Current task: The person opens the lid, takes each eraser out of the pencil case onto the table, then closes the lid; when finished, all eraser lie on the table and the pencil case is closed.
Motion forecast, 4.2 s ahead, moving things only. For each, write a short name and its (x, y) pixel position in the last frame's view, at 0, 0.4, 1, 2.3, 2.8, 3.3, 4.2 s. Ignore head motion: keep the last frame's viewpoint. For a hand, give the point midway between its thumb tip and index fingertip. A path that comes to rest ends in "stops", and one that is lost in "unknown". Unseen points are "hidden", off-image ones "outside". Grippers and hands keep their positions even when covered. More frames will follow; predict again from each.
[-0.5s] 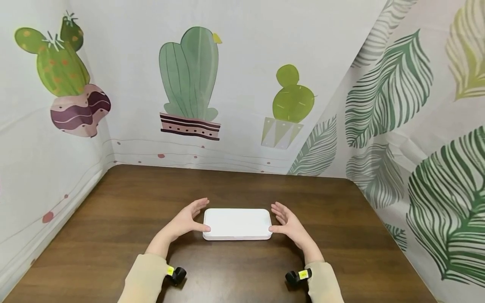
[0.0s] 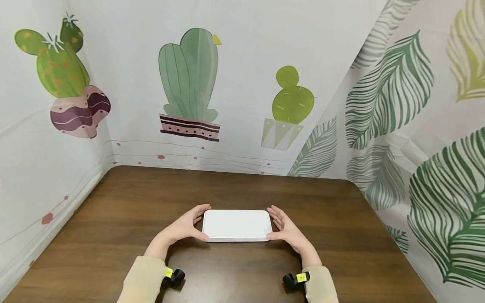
white pencil case lid: (237, 224) (237, 224) (237, 223) (238, 221) (238, 216) (239, 208) (238, 198)
left hand: (210, 222) (210, 225) (212, 225) (211, 223) (209, 219) (209, 209) (208, 199)

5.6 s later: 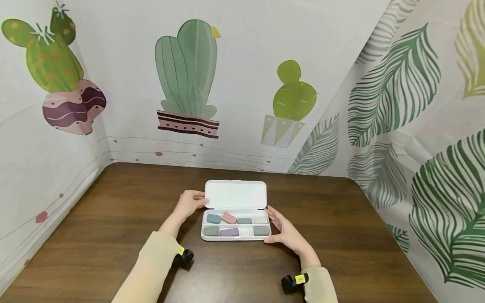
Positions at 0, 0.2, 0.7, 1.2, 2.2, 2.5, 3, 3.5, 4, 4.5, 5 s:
left hand: (208, 199) (207, 199) (207, 198) (204, 198) (220, 219) (220, 220) (219, 218) (215, 220) (214, 221) (216, 218) (217, 217)

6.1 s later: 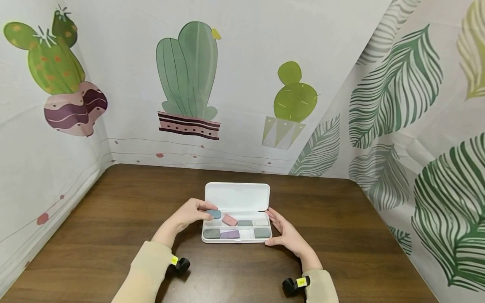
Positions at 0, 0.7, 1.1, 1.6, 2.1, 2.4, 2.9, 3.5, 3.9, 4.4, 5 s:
blue eraser: (214, 214) (205, 208) (197, 209) (196, 214) stops
left hand: (215, 216) (207, 210) (199, 210) (198, 214) (199, 215) (199, 215) (198, 212) (219, 211) (236, 218) (239, 222) (238, 223)

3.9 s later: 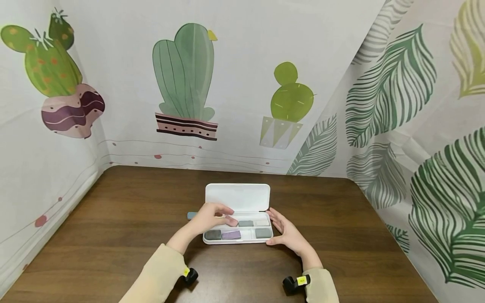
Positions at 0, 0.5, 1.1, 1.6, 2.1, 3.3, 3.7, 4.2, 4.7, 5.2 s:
pink eraser: (232, 221) (232, 222) (231, 222) (231, 223) (230, 223) (230, 223) (230, 223) (230, 223) (224, 219) (202, 213)
left hand: (234, 218) (237, 222) (236, 223) (234, 223) (234, 223) (232, 223) (232, 225) (231, 226) (225, 220) (204, 215)

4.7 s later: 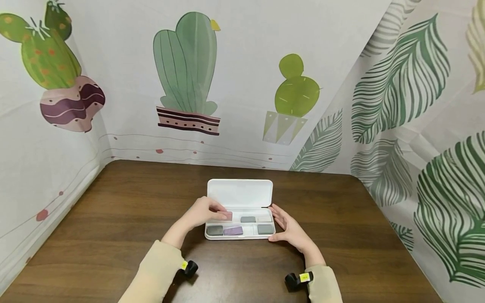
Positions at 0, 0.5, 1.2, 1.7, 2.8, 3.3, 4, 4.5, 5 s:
pink eraser: (226, 215) (204, 209) (180, 211) stops
left hand: (227, 216) (206, 211) (181, 212) (182, 214) (183, 212) (186, 202) (220, 208) (243, 217) (248, 218)

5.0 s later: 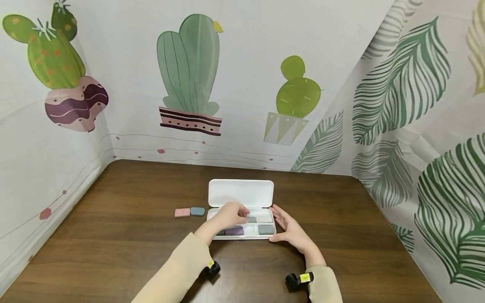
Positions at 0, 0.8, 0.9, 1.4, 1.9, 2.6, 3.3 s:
gray eraser: (251, 220) (251, 219) (251, 219) (252, 219) (252, 219) (251, 219) (234, 212)
left hand: (249, 218) (251, 218) (251, 218) (251, 219) (251, 218) (250, 220) (234, 212)

